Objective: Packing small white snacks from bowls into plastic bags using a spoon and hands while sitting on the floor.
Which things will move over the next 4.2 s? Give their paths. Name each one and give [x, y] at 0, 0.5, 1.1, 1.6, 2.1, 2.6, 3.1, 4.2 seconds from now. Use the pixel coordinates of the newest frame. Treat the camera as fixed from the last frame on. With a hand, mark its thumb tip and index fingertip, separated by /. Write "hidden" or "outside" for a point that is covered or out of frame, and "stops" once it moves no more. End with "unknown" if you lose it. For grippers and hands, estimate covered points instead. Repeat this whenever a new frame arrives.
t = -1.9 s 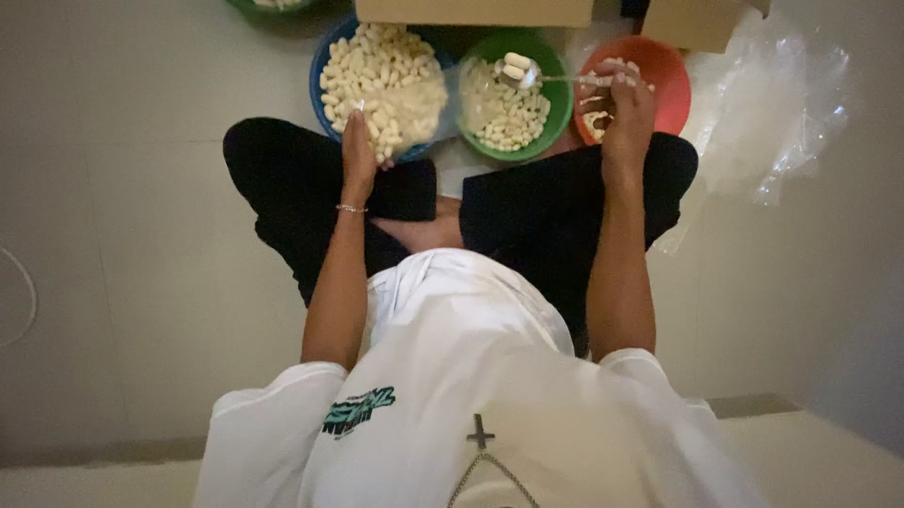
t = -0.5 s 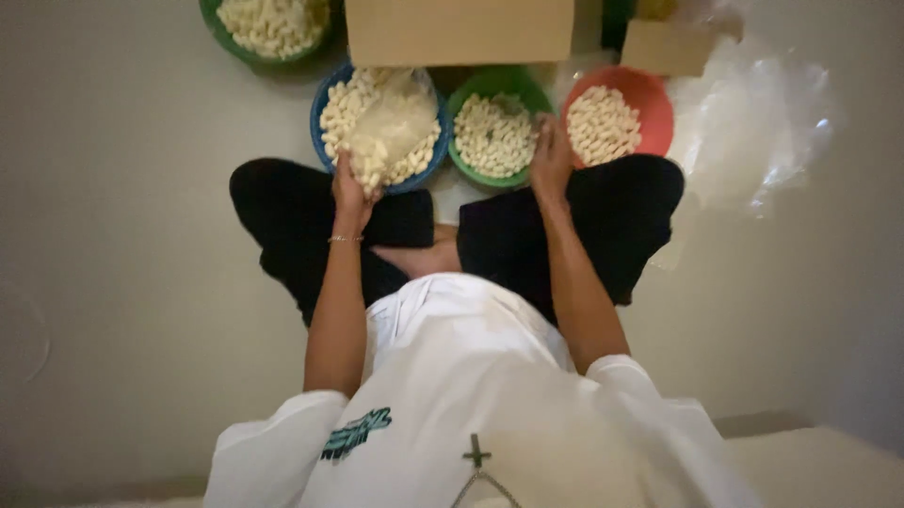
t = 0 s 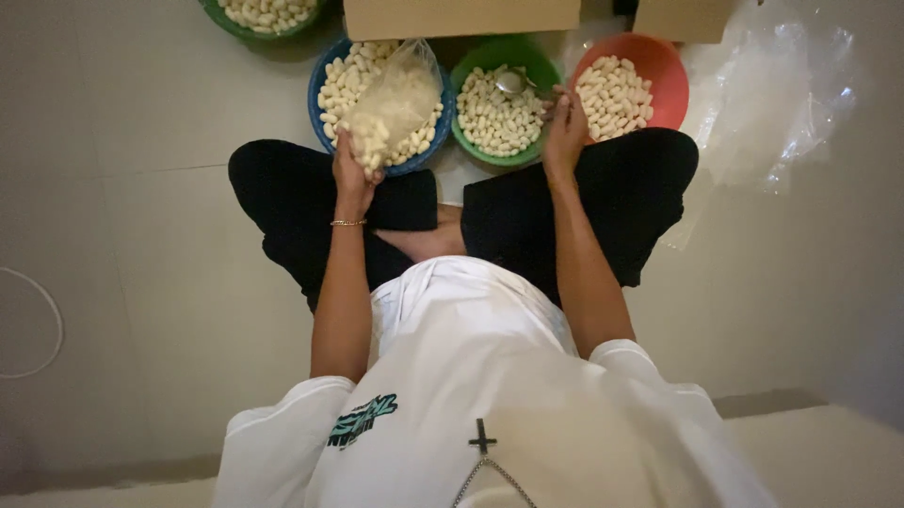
metal spoon: [525, 87] [531, 75] [515, 89] [505, 99] [500, 112] [499, 115] [523, 96] [537, 64]
clear plastic bag of white snacks: [393, 107] [397, 110] [395, 109] [395, 110] [397, 110] [396, 108] [409, 127] [398, 109]
left hand: [341, 128]/[361, 121] [343, 119]/[365, 134] [341, 129]/[362, 127] [343, 130]/[362, 124] [341, 130]/[360, 125] [341, 128]/[362, 126] [355, 131]/[377, 131] [347, 129]/[371, 130]
right hand: [567, 96]/[552, 88] [560, 89]/[550, 73] [554, 94]/[543, 88] [539, 100]/[527, 94] [538, 103]/[526, 103] [537, 108]/[524, 108] [570, 99]/[556, 92] [606, 69]/[586, 62]

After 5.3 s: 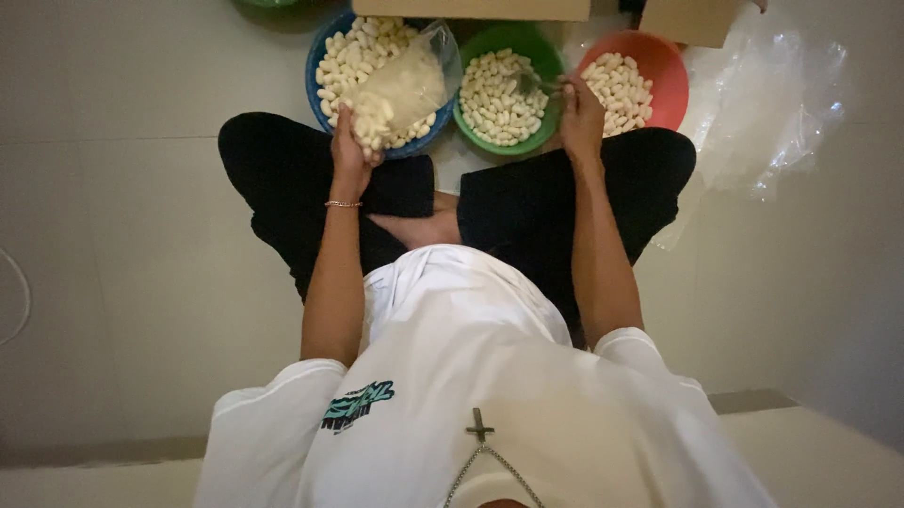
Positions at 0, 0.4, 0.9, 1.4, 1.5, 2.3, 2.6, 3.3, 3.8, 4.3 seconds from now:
metal spoon: [542, 85] [511, 94] [506, 100] [515, 97] [518, 97] [555, 53] [535, 56] [556, 49] [517, 84] [518, 88]
left hand: [343, 104]/[364, 101] [342, 106]/[363, 102] [346, 103]/[366, 102] [348, 104]/[368, 105] [347, 104]/[371, 105] [349, 105]/[373, 106] [350, 106]/[375, 106] [346, 107]/[377, 114] [345, 106]/[368, 107] [344, 101]/[365, 121]
right hand: [569, 83]/[560, 79] [542, 93]/[528, 89] [549, 93]/[535, 93] [557, 91]/[541, 90] [558, 91]/[542, 90] [619, 54]/[595, 52] [607, 48]/[584, 48] [623, 63]/[605, 56] [537, 90]/[531, 78] [553, 94]/[542, 86]

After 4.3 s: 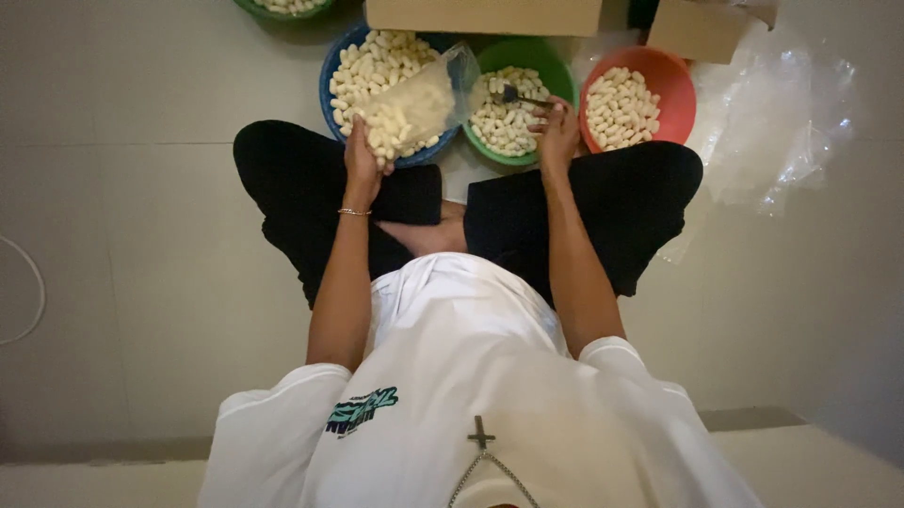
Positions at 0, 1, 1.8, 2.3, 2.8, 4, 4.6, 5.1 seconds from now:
metal spoon: [527, 99] [492, 94] [538, 113] [535, 107] [519, 115] [510, 116] [542, 98] [518, 91]
left hand: [356, 109]/[376, 129] [360, 116]/[384, 118] [349, 108]/[376, 120] [352, 114]/[373, 111] [352, 114]/[375, 112] [354, 115]/[378, 111] [361, 116]/[385, 119] [363, 116]/[389, 121]
right hand: [561, 105]/[550, 97] [549, 88]/[529, 81] [577, 116]/[567, 108] [576, 102]/[563, 99] [558, 106]/[543, 105] [550, 109]/[536, 108] [593, 100]/[578, 95] [577, 77]/[559, 75]

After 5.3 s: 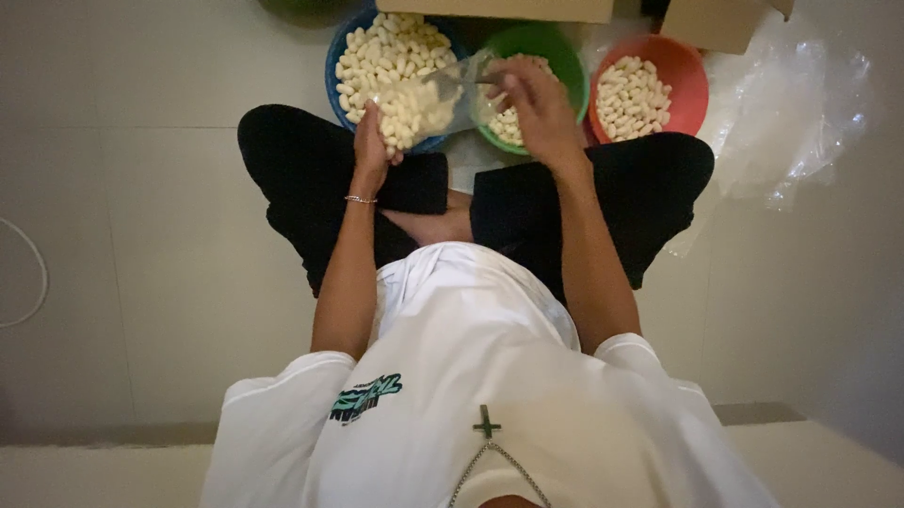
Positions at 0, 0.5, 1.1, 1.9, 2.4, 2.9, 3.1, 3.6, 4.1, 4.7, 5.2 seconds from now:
metal spoon: [473, 80] [572, 61] [521, 96] [514, 109] [517, 118] [568, 85] [550, 78] [472, 75] [533, 96] [521, 104] [513, 106]
clear plastic bag of white snacks: [425, 103] [422, 86] [422, 87] [422, 89] [425, 90] [429, 101] [431, 103] [421, 95] [420, 85] stops
right hand: [508, 79]/[489, 70] [623, 87]/[613, 72] [550, 103]/[538, 96] [550, 107]/[535, 107] [559, 126]/[544, 120] [631, 96]/[607, 88] [613, 86]/[592, 78] [527, 95]/[507, 78] [562, 109]/[552, 94] [550, 106]/[537, 99] [551, 108]/[536, 105]

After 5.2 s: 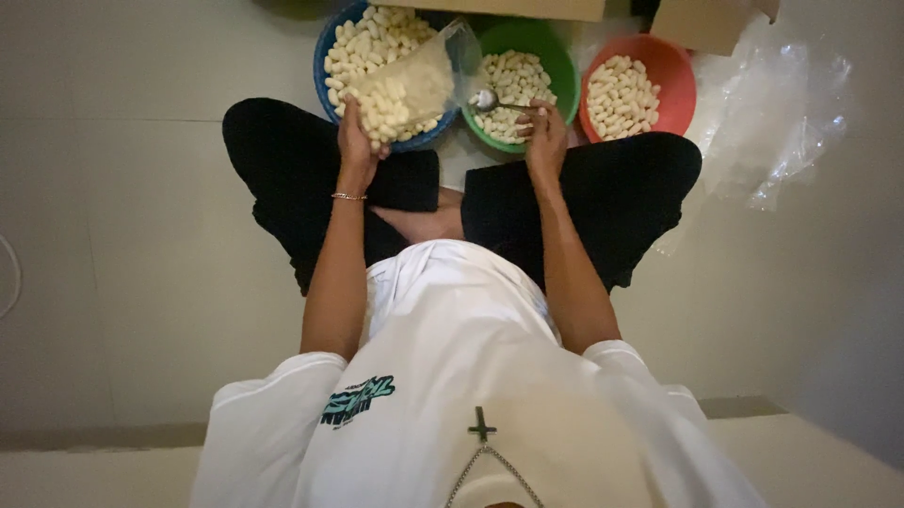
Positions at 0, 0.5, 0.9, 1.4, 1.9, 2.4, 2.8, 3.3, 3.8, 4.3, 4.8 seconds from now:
metal spoon: [506, 104] [519, 100] [572, 60] [431, 72] [542, 70] [510, 92] [509, 99] [516, 104] [507, 100] stops
left hand: [349, 96]/[371, 95] [354, 91]/[379, 112] [355, 97]/[380, 94] [348, 97]/[375, 96] [344, 96]/[367, 86] stops
right hand: [543, 107]/[528, 103] [566, 109]/[556, 99] [639, 71]/[614, 65] [470, 87]/[450, 71] [581, 85]/[568, 70] [538, 104]/[525, 93] [538, 105]/[525, 97] [550, 109]/[536, 101] [546, 107]/[534, 100] [539, 107]/[526, 98] [539, 108]/[525, 102]

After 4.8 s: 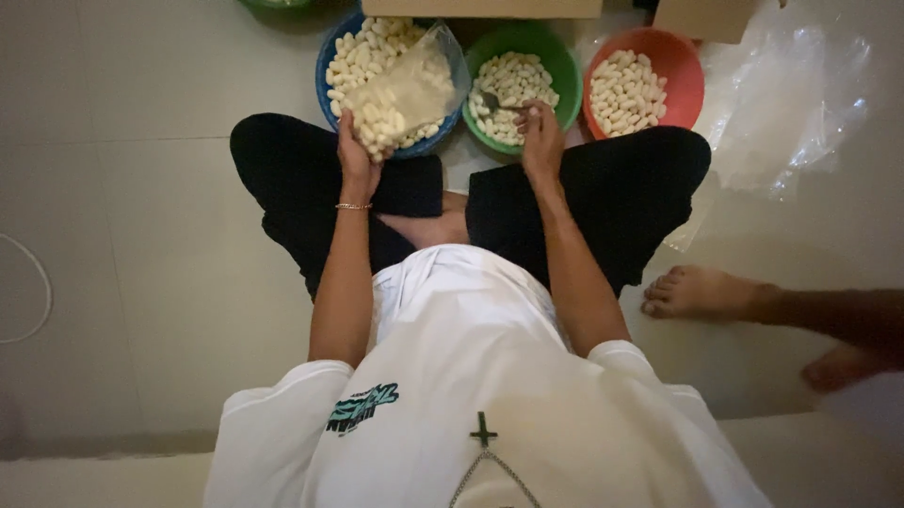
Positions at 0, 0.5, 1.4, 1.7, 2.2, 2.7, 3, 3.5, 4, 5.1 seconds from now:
metal spoon: [507, 107] [503, 100] [559, 59] [515, 60] [542, 48] [504, 100] [504, 104] [506, 104] [506, 99] [562, 60]
clear plastic bag of white snacks: [401, 90] [404, 96] [402, 102] [408, 100] [405, 91] [402, 93] [406, 94] [406, 97] [408, 95] [415, 104]
left hand: [343, 101]/[368, 101] [347, 100]/[364, 99] [361, 101]/[366, 109] [361, 92]/[366, 96] [347, 99]/[368, 106] [341, 95]/[369, 97] [342, 96]/[371, 100] [341, 97]/[370, 102] [345, 94]/[373, 101] [357, 99]/[374, 108]
right hand: [538, 109]/[524, 103] [541, 108]/[530, 101] [614, 77]/[618, 56] [567, 56]/[550, 77] [607, 62]/[589, 49] [528, 109]/[519, 99] [528, 113]/[517, 103] [538, 111]/[527, 103] [535, 111]/[525, 99] [626, 74]/[610, 60]

